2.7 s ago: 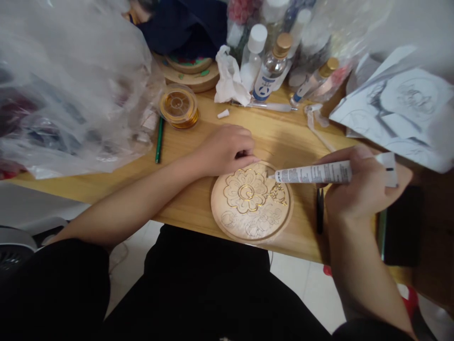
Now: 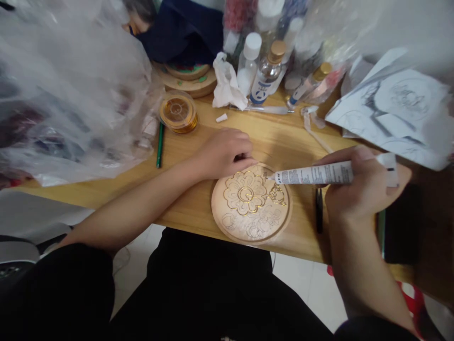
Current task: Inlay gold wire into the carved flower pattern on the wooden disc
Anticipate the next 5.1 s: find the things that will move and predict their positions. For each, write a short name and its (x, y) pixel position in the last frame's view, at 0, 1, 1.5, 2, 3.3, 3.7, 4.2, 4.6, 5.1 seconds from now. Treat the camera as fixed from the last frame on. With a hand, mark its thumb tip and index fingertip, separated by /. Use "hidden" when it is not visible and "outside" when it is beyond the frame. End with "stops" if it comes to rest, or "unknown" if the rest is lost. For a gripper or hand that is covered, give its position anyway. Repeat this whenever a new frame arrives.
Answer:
white glue tube: (332, 173) (341, 159) (346, 152) (343, 151) (314, 148) (311, 146) stops
small white glue cap: (222, 117) (222, 117) (222, 117) (222, 117) (260, 139) (259, 139) (259, 139) (255, 141) (255, 141)

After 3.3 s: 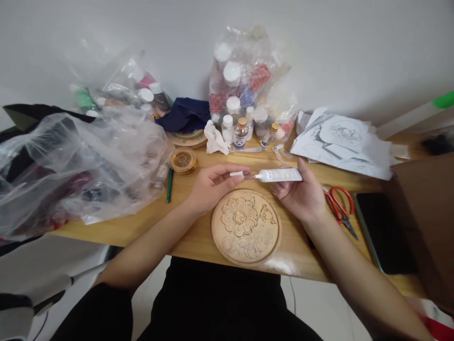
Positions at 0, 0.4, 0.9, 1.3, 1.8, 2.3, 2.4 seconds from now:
white glue tube: (279, 175) (277, 174) (276, 175) (276, 174) (276, 173) (271, 170) (271, 168)
left hand: (248, 177)/(251, 172) (250, 178)/(250, 173) (248, 178)/(252, 171) (241, 178)/(249, 170) (240, 179)/(249, 172) (242, 174)/(243, 168) (242, 174)/(243, 167)
right hand: (295, 155)/(284, 174) (290, 155)/(280, 171) (291, 155)/(280, 172) (295, 155)/(280, 169) (298, 154)/(280, 169) (291, 145)/(277, 162) (287, 147)/(273, 156)

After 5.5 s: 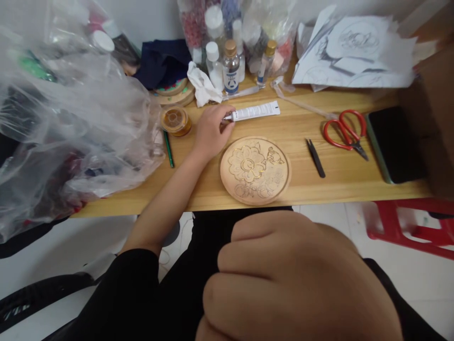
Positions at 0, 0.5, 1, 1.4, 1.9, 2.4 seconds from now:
black tweezers: (316, 158) (316, 158) (316, 158) (313, 152) (311, 149) (313, 159)
left hand: (230, 124)/(234, 112) (230, 124)/(235, 112) (230, 124)/(235, 112) (231, 119)/(233, 110) (216, 125)/(214, 133) (217, 135)/(207, 127)

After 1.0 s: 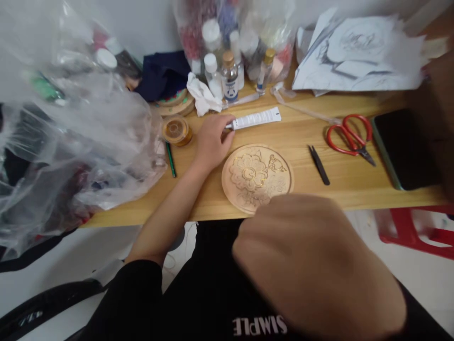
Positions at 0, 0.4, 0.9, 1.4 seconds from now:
left hand: (231, 133)/(235, 121) (231, 128)/(233, 120) (217, 135)/(215, 143) (218, 144)/(208, 137)

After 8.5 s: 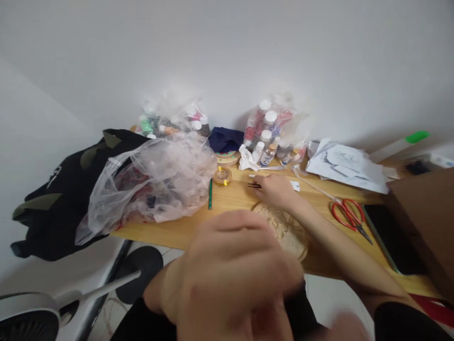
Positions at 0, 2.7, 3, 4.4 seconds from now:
black tweezers: (255, 187) (257, 199) (257, 199) (266, 198)
left hand: (295, 270)/(342, 285) (252, 178)/(251, 180) (256, 182)/(254, 181) unknown

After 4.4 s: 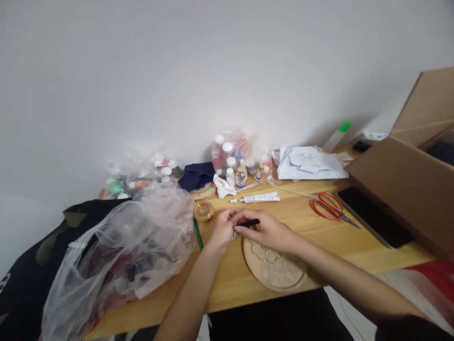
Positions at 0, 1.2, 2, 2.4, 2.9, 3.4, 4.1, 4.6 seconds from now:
black tweezers: (248, 224) (282, 210) (278, 213) (279, 214) (279, 217) (276, 217) (275, 218) (279, 216)
right hand: (235, 229)/(229, 227) (269, 206)/(266, 209) (264, 211)/(266, 214) (264, 212)/(268, 214) (264, 214)/(266, 215) (261, 213)/(265, 216) (260, 213)/(266, 218) (264, 211)/(268, 216)

